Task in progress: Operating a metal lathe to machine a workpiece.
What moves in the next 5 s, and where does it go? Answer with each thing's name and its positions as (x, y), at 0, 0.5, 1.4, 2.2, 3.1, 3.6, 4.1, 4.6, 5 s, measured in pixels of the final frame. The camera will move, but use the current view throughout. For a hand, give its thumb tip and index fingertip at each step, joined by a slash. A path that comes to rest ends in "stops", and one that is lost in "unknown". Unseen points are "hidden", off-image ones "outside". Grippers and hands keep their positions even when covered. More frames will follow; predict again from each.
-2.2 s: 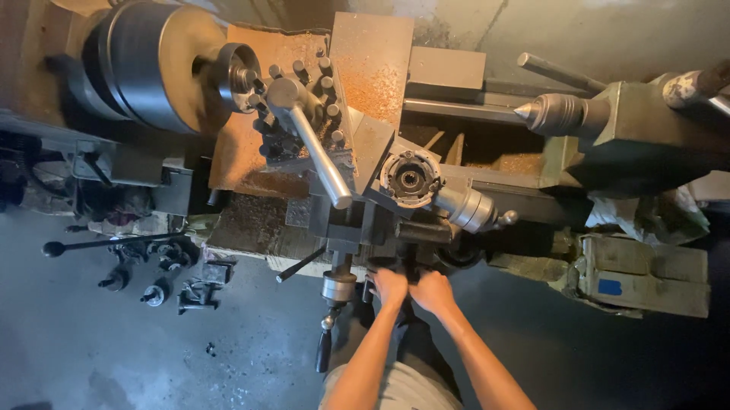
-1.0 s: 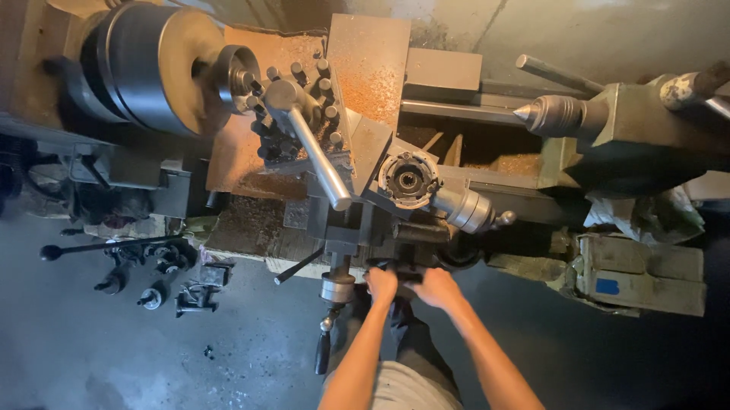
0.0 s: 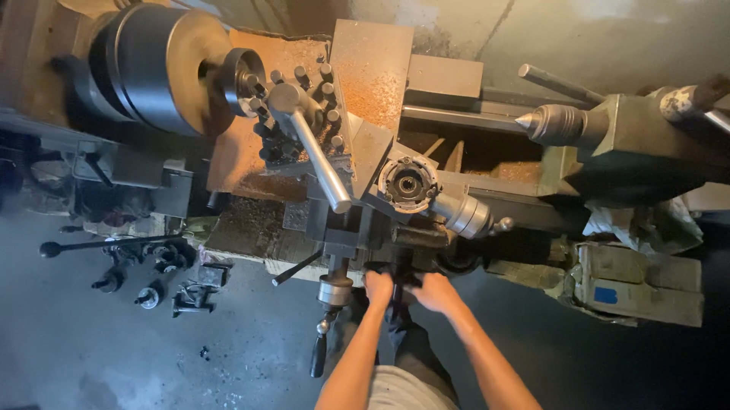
left hand: (383, 274)/(380, 277) (379, 277)/(374, 278) (383, 273)/(381, 279) (337, 299)/(331, 300) (352, 299)/(344, 306) (337, 288)/(313, 275) (390, 287)/(382, 280) (341, 303)/(340, 311) (346, 304)/(343, 306)
right hand: (410, 288)/(420, 288) (398, 282)/(411, 278) (404, 280)/(419, 276) (396, 282)/(411, 279) (392, 277)/(408, 282) (420, 277)/(423, 285) (420, 273)/(427, 284) (398, 289)/(410, 279) (408, 287)/(412, 280)

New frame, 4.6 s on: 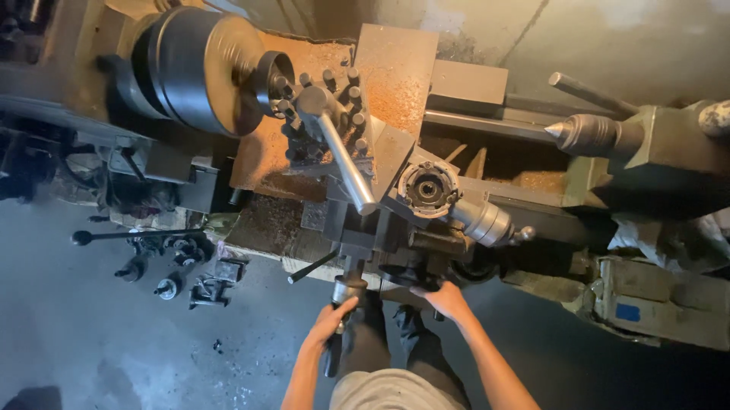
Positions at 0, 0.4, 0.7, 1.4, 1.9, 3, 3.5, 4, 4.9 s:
left hand: (357, 299)/(355, 308) (361, 301)/(358, 303) (363, 302)/(356, 308) (364, 302)/(359, 305) (363, 301)/(359, 305) (412, 290)/(402, 291) (416, 288)/(413, 293) (431, 293)/(424, 289) (410, 289)/(406, 293)
right hand: (414, 289)/(425, 281) (424, 288)/(427, 281) (420, 287)/(428, 283) (411, 283)/(423, 280) (424, 275)/(425, 281) (446, 276)/(444, 283) (450, 279)/(447, 286) (446, 278)/(444, 283) (455, 278)/(458, 277)

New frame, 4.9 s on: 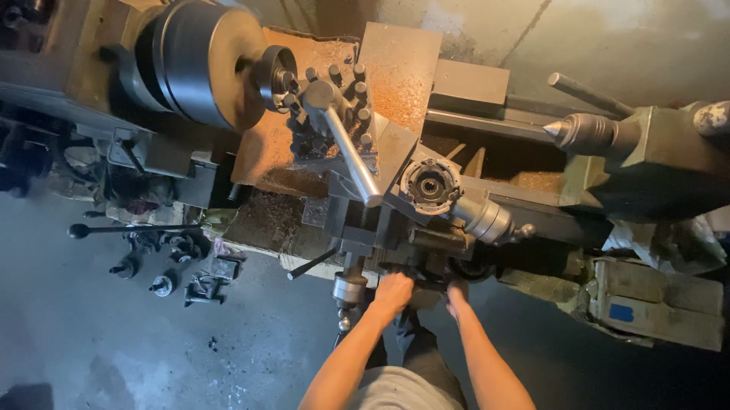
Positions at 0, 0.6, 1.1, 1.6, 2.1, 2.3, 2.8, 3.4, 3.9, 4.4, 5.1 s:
left hand: (406, 288)/(403, 292) (424, 291)/(419, 286) (406, 290)/(398, 287) (407, 289)/(397, 289) (417, 291)/(413, 294) (420, 290)/(415, 291) (401, 291)/(391, 287) (410, 288)/(407, 293) (424, 293)/(420, 291) (401, 292)/(391, 288) (412, 293)/(403, 294)
right hand: (451, 278)/(454, 277) (435, 275)/(436, 284) (440, 275)/(439, 283) (441, 277)/(440, 284) (436, 280)/(432, 288) (436, 281)/(432, 289) (436, 283)/(435, 293) (441, 283)/(438, 289) (437, 283)/(434, 288) (439, 282)/(436, 288) (443, 282)/(440, 290)

